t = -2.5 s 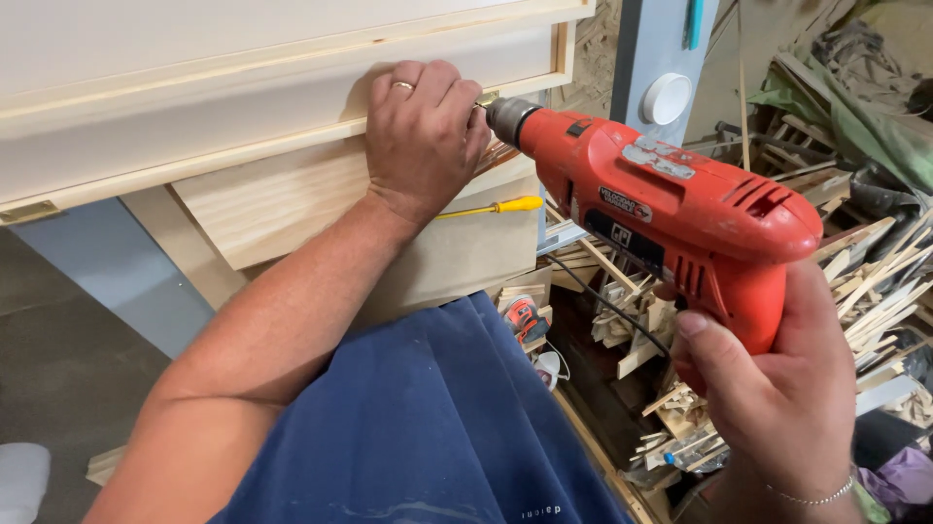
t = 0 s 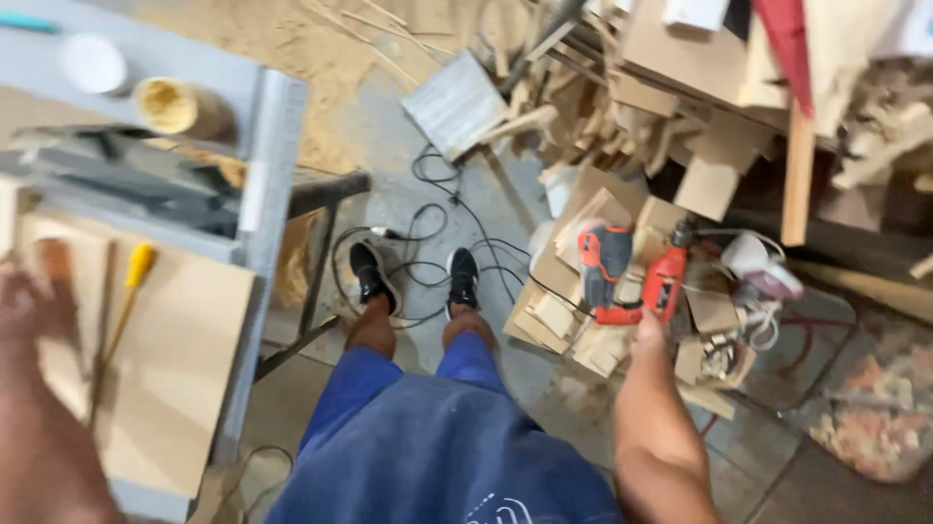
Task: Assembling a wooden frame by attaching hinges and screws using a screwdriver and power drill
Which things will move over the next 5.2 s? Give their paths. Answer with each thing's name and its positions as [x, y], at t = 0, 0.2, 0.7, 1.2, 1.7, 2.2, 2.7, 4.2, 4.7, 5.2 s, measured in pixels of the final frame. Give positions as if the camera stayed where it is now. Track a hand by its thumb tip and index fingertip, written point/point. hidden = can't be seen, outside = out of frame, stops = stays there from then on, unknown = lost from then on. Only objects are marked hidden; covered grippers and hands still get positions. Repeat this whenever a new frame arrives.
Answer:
right hand: [645, 306]/[655, 313] [632, 275]/[633, 274] [98, 306]/[65, 290] [50, 287]/[31, 280] [36, 270]/[38, 268] outside outside [22, 254]/[8, 256] [18, 251]/[11, 256] [16, 247]/[21, 245]

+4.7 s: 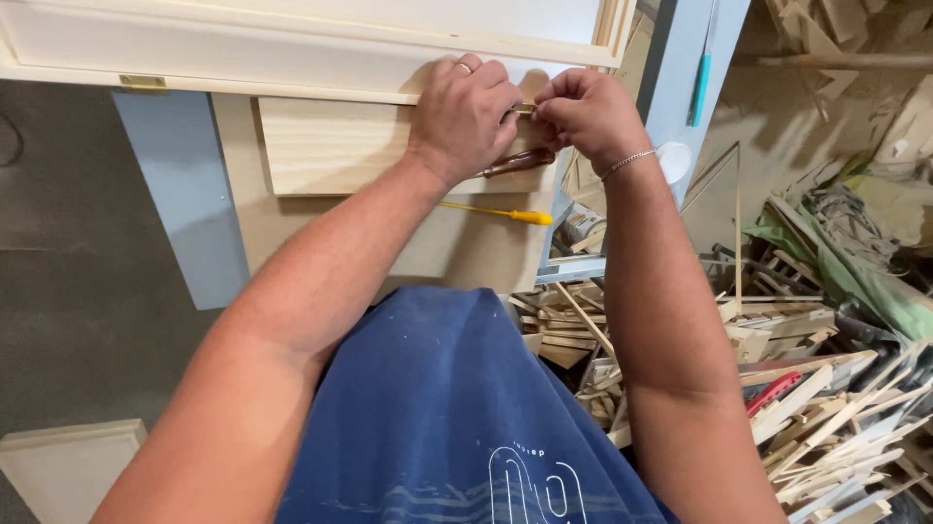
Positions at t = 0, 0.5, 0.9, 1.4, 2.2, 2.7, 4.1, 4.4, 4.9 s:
screwdriver with amber-brown handle: [500, 167] [500, 167] [500, 167] [500, 167] [500, 167] [500, 167] [592, 136] stops
right hand: [545, 112]/[540, 107] [544, 102]/[549, 111] [528, 102]/[535, 113] [527, 102]/[528, 111] [515, 101]/[526, 113] [528, 132]/[542, 119] [624, 135]/[644, 121] [627, 133]/[646, 119] [625, 143]/[642, 129]

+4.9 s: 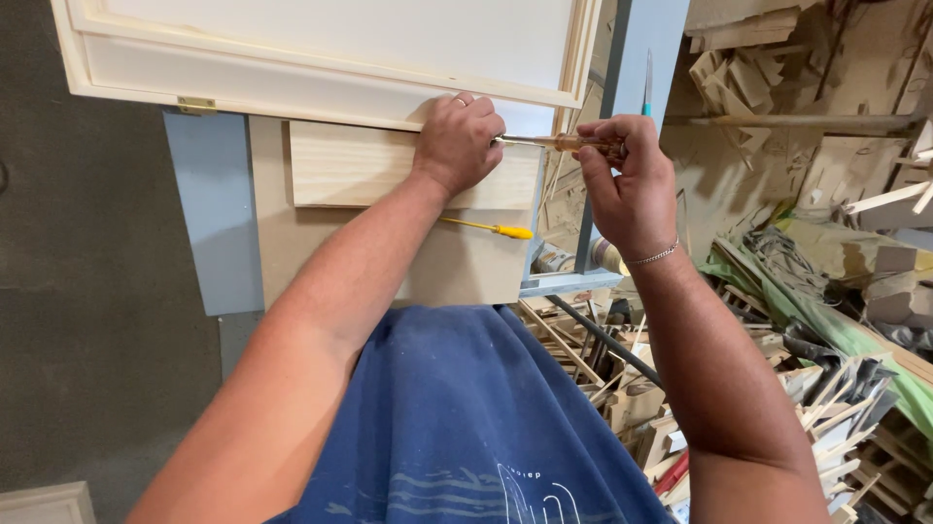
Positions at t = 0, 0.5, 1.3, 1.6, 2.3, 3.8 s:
screwdriver with amber-brown handle: [563, 143] [566, 143] [569, 144] [573, 143] [570, 146] [598, 150]
right hand: [591, 150]/[602, 138] [592, 148]/[607, 136] [600, 146]/[613, 139] [607, 142]/[618, 137] [591, 158]/[620, 149] [618, 167]/[622, 146]

